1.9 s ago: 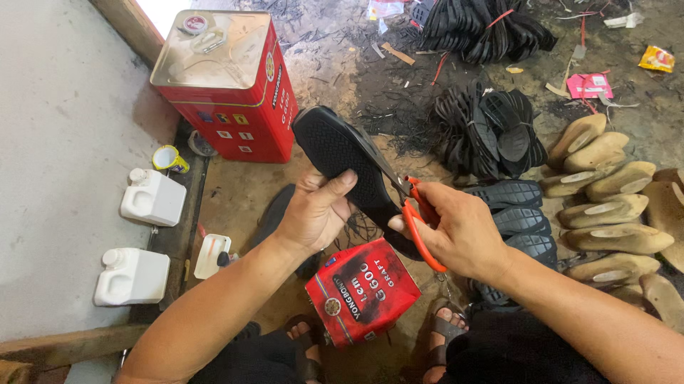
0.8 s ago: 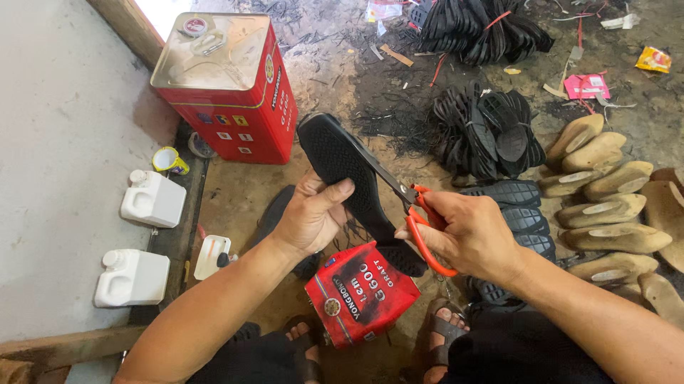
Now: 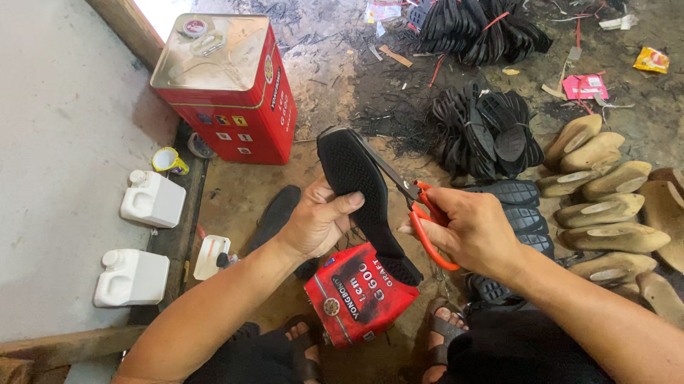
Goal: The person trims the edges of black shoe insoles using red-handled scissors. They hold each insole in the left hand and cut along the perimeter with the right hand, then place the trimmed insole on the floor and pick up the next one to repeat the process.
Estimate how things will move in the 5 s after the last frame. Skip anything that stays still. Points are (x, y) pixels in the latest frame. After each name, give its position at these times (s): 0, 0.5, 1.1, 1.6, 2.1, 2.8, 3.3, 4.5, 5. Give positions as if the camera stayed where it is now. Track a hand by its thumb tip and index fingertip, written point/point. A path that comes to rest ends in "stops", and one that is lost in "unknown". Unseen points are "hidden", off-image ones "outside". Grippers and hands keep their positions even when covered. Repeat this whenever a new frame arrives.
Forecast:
black rubber shoe sole: (366, 197) (361, 197) (352, 197) (352, 197) (348, 200) (349, 211) (384, 237) (301, 145) (302, 148)
red-handled scissors: (413, 194) (419, 197) (425, 205) (426, 207) (427, 213) (432, 218) (427, 200) (422, 192) (421, 195)
left hand: (357, 199)/(362, 177) (354, 202)/(361, 176) (341, 186)/(348, 169) (342, 188)/(349, 173) (342, 199)/(351, 184) (343, 210)/(357, 192) (381, 227)/(390, 187) (317, 165)/(323, 150) (319, 171)/(326, 152)
right hand: (405, 228)/(426, 213) (413, 231)/(433, 210) (423, 242)/(441, 216) (423, 244)/(447, 226) (429, 253)/(446, 226) (444, 253)/(454, 232) (416, 229)/(418, 217) (415, 226)/(435, 190) (413, 231)/(435, 200)

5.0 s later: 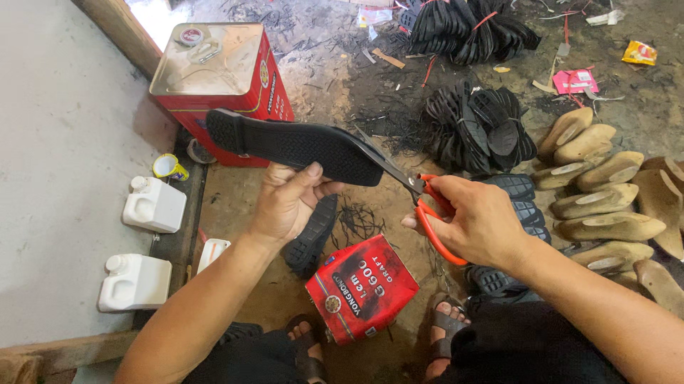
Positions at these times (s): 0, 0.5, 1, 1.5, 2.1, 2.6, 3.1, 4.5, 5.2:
black rubber shoe sole: (297, 145) (301, 149) (307, 156) (307, 157) (320, 162) (318, 161) (332, 162) (357, 200) (368, 211)
red-handled scissors: (415, 188) (418, 197) (418, 200) (422, 200) (422, 201) (407, 200) (410, 199) (400, 198) (399, 198)
left hand: (315, 167)/(321, 149) (322, 172)/(329, 154) (332, 182)/(341, 166) (331, 184)/(339, 169) (313, 171)/(314, 142) (335, 177)/(332, 154) (324, 170)/(334, 162) (345, 184)/(349, 173) (358, 194)/(368, 187)
right hand: (408, 222)/(429, 191) (415, 232)/(440, 211) (415, 238)/(445, 219) (423, 239)/(449, 220) (425, 237)/(444, 219) (405, 235)/(424, 209) (406, 231)/(426, 217) (398, 229)/(414, 214) (401, 219)/(405, 208)

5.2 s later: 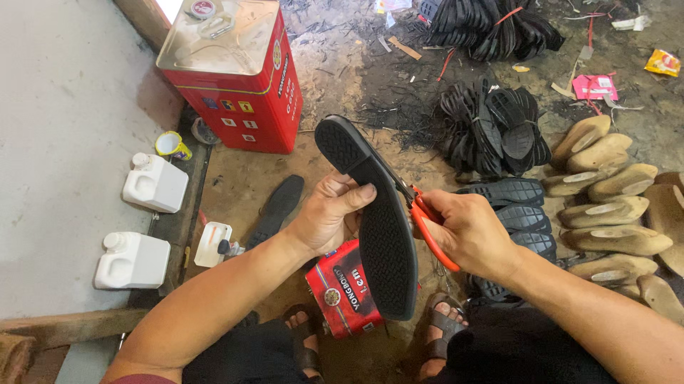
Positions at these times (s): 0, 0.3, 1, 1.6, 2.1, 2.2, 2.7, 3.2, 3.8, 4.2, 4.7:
black rubber shoe sole: (378, 209) (340, 166) (380, 206) (357, 207) (356, 220) (352, 224) (346, 221) (339, 207) (347, 204) (348, 197) (353, 198)
red-handled scissors: (411, 197) (419, 204) (406, 188) (407, 198) (406, 213) (407, 218) (411, 229) (417, 219) (415, 211) (428, 208) (435, 212)
left hand: (370, 190)/(380, 184) (319, 145)/(333, 138) (357, 182)/(365, 170) (350, 195)/(353, 187) (348, 217)/(355, 205) (346, 221)/(352, 210) (341, 228)/(346, 217) (332, 214)/(339, 195) (343, 206)/(353, 190) (344, 203)/(356, 185) (346, 203)/(359, 182)
right hand: (412, 220)/(416, 208) (419, 234)/(425, 228) (395, 218)/(414, 198) (402, 233)/(424, 211) (402, 252)/(431, 229) (403, 254)/(429, 231) (418, 258)/(443, 239) (423, 243)/(442, 226) (415, 245)/(445, 225) (436, 237)/(455, 219) (444, 239)/(459, 220)

